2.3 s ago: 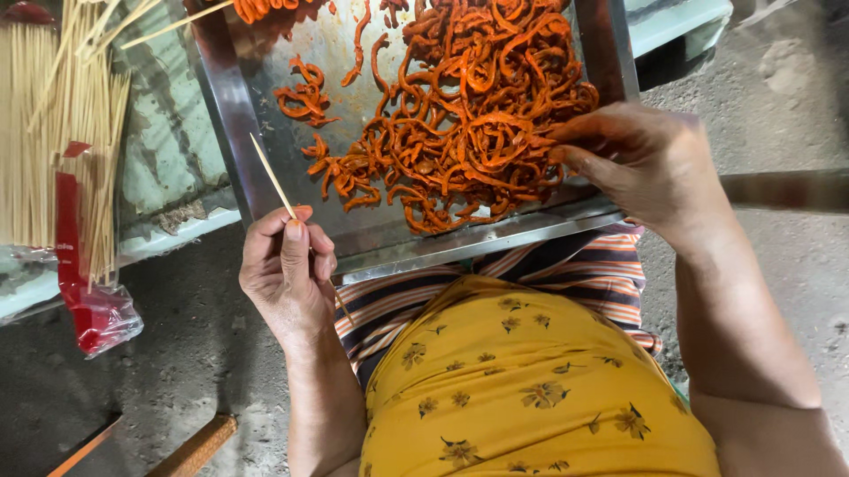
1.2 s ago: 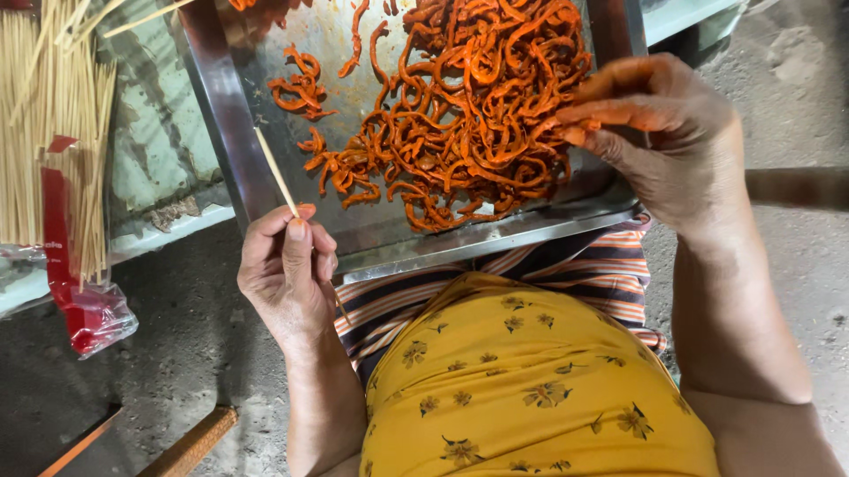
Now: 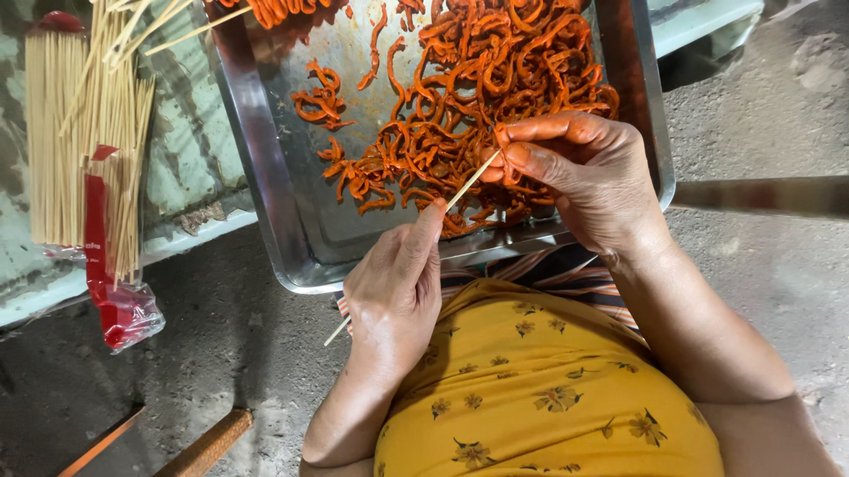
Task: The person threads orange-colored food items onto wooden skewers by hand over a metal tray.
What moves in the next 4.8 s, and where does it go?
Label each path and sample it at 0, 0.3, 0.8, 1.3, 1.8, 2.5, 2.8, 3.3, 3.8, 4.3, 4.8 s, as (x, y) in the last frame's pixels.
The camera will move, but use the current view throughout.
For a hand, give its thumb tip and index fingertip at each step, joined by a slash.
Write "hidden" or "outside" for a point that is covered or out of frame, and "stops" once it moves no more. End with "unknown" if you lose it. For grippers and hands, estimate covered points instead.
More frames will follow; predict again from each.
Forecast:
orange food strip: (509, 156) (498, 150) (482, 155) (502, 147) (500, 143) (495, 152) (486, 161) (496, 156) (496, 159) (491, 158) (489, 174)
right hand: (523, 153)/(516, 133) (514, 161)/(507, 135) (497, 180)/(496, 137) (535, 147)/(494, 145) (536, 151)/(542, 134) (532, 160)/(536, 141) (519, 165)/(524, 149) (547, 150)/(527, 129) (531, 157)/(510, 131) (512, 173)/(500, 142) (516, 174)/(505, 161)

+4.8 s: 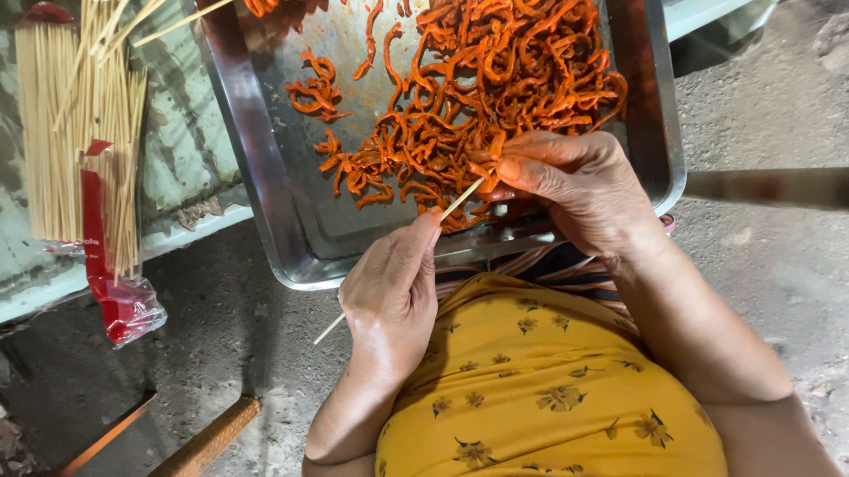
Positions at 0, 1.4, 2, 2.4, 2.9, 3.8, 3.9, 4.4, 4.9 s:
wooden skewer: (407, 250) (418, 247) (411, 251) (416, 239) (422, 240) (412, 244) (413, 242) (413, 243) (406, 248)
right hand: (516, 169)/(505, 156) (531, 153)/(522, 130) (521, 169)/(515, 143) (526, 177)/(529, 120) (532, 136)/(509, 121) (527, 155)/(520, 130) (524, 156)/(518, 129) (527, 155)/(521, 131) (508, 170)/(505, 140)

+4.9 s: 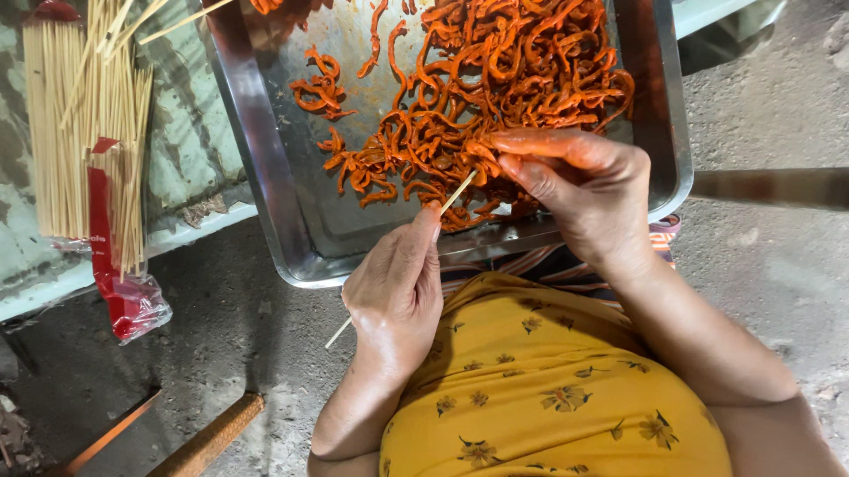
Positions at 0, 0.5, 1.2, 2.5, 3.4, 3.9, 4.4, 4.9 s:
wooden skewer: (411, 246) (421, 237) (460, 199) (348, 163) (354, 158) (356, 161) (382, 155) (473, 188)
orange food strip: (482, 159) (492, 152) (490, 146) (341, 177) (349, 169) (349, 168) (376, 168) (464, 202)
orange food strip: hidden hidden hidden hidden hidden (534, 120) (562, 109) (581, 107)
left hand: (433, 232)/(430, 207) (444, 225)/(432, 205) (429, 244)/(424, 228) (337, 232)/(331, 218) (341, 222)/(335, 208) (342, 221)/(336, 209) (360, 217)/(353, 203) (424, 242)/(419, 225)
right hand: (514, 169)/(512, 138) (579, 144)/(546, 82) (524, 137)/(500, 128) (451, 94)/(456, 79) (541, 116)/(539, 76) (527, 136)/(544, 118) (600, 110)/(599, 83) (616, 97)/(615, 75)

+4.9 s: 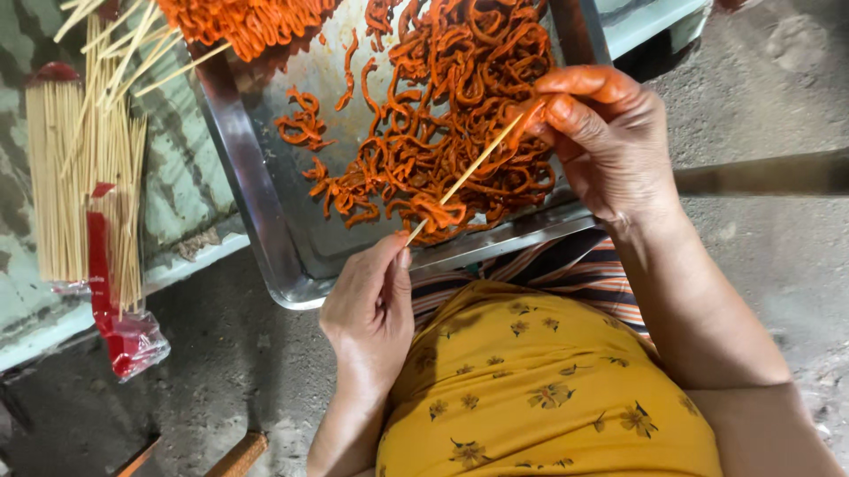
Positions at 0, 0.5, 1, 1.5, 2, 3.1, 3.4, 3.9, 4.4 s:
orange food strip: (533, 117) (522, 132) (520, 137) (525, 135) (516, 130) (514, 129) (511, 127) (510, 118) (507, 117)
right hand: (562, 105)/(559, 87) (534, 110)/(521, 95) (535, 108)/(525, 88) (536, 109)/(531, 97) (528, 111)/(521, 93) (531, 121)/(533, 112) (533, 119)/(537, 112) (530, 111)/(522, 98) (530, 107)/(518, 98)

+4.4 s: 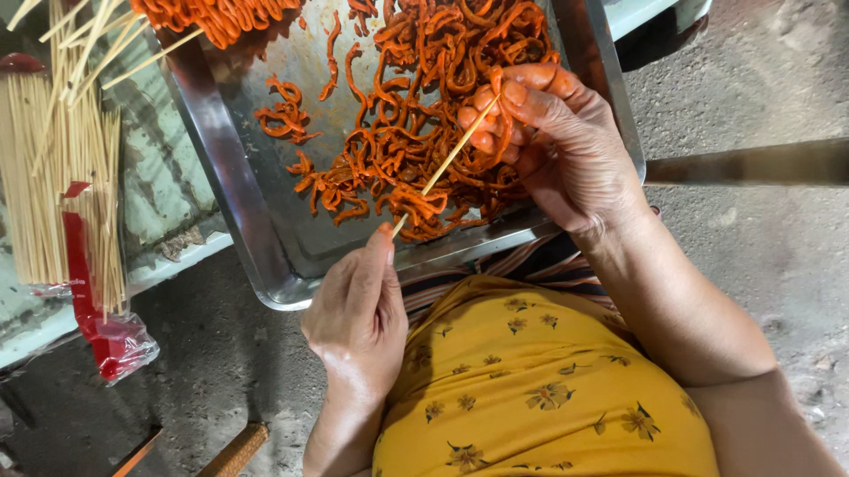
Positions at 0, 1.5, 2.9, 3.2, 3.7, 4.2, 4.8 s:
orange food strip: (503, 103) (471, 123) (495, 126) (488, 117) (495, 117) (497, 123) (483, 108)
left hand: (392, 251)/(382, 228) (380, 238)/(372, 219) (391, 247)/(384, 230) (390, 246)/(380, 228) (395, 242)/(385, 226) (391, 250)/(384, 229) (395, 240)/(385, 221)
right hand: (528, 92)/(515, 83) (487, 165)/(484, 134) (525, 119)/(527, 92) (547, 96)/(527, 84) (541, 104)/(538, 85) (531, 111)/(530, 90) (535, 117)/(506, 140)

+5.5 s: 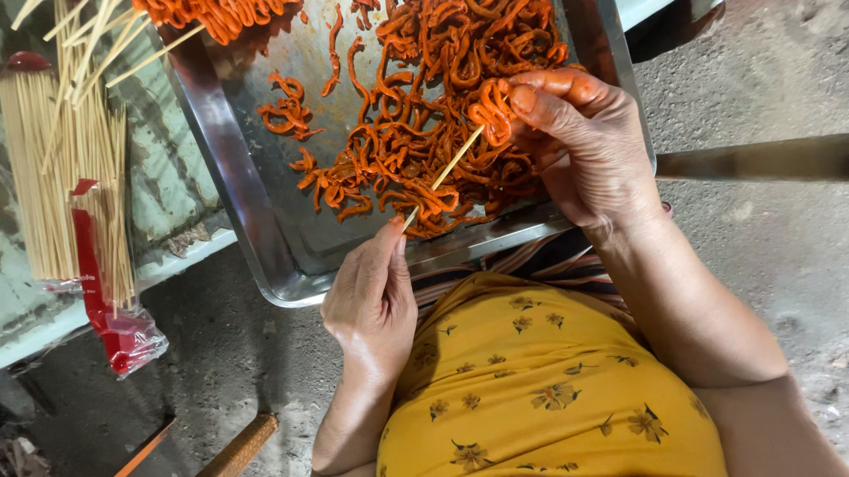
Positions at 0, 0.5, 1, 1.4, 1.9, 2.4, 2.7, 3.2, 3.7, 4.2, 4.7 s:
wooden skewer: (436, 184) (435, 184) (436, 185) (439, 183) (450, 157) (455, 147) (380, 132) (307, 130) (318, 129) (324, 132) (327, 134)
orange food strip: (428, 199) (427, 196) (430, 195) (430, 194) (432, 182) (429, 199) (369, 183) (309, 179) (316, 179) (323, 181) (325, 184)
orange food strip: (494, 113) (497, 113) (497, 115) (490, 120) (444, 163) (439, 177) (371, 165) (309, 161) (317, 161) (324, 162) (326, 166)
tangle of orange food strips: hidden hidden hidden hidden hidden hidden hidden (487, 76) (474, 125) (464, 75) (460, 70)
left hand: (405, 239)/(393, 223) (400, 244)/(389, 223) (404, 237)/(395, 218) (407, 236)/(394, 216) (401, 236)/(391, 214) (402, 242)/(393, 222) (354, 230)/(350, 214) (310, 229)/(299, 213) (315, 227)/(304, 212) stops
right hand: (533, 100)/(527, 84) (534, 102)/(539, 82) (552, 82)/(500, 60) (504, 113)/(486, 100) (462, 151)/(440, 137) (439, 178)/(423, 174) (491, 179)/(474, 143) (508, 99)/(495, 67) (481, 137)/(469, 121) (474, 97)/(471, 83) (519, 99)/(509, 51)

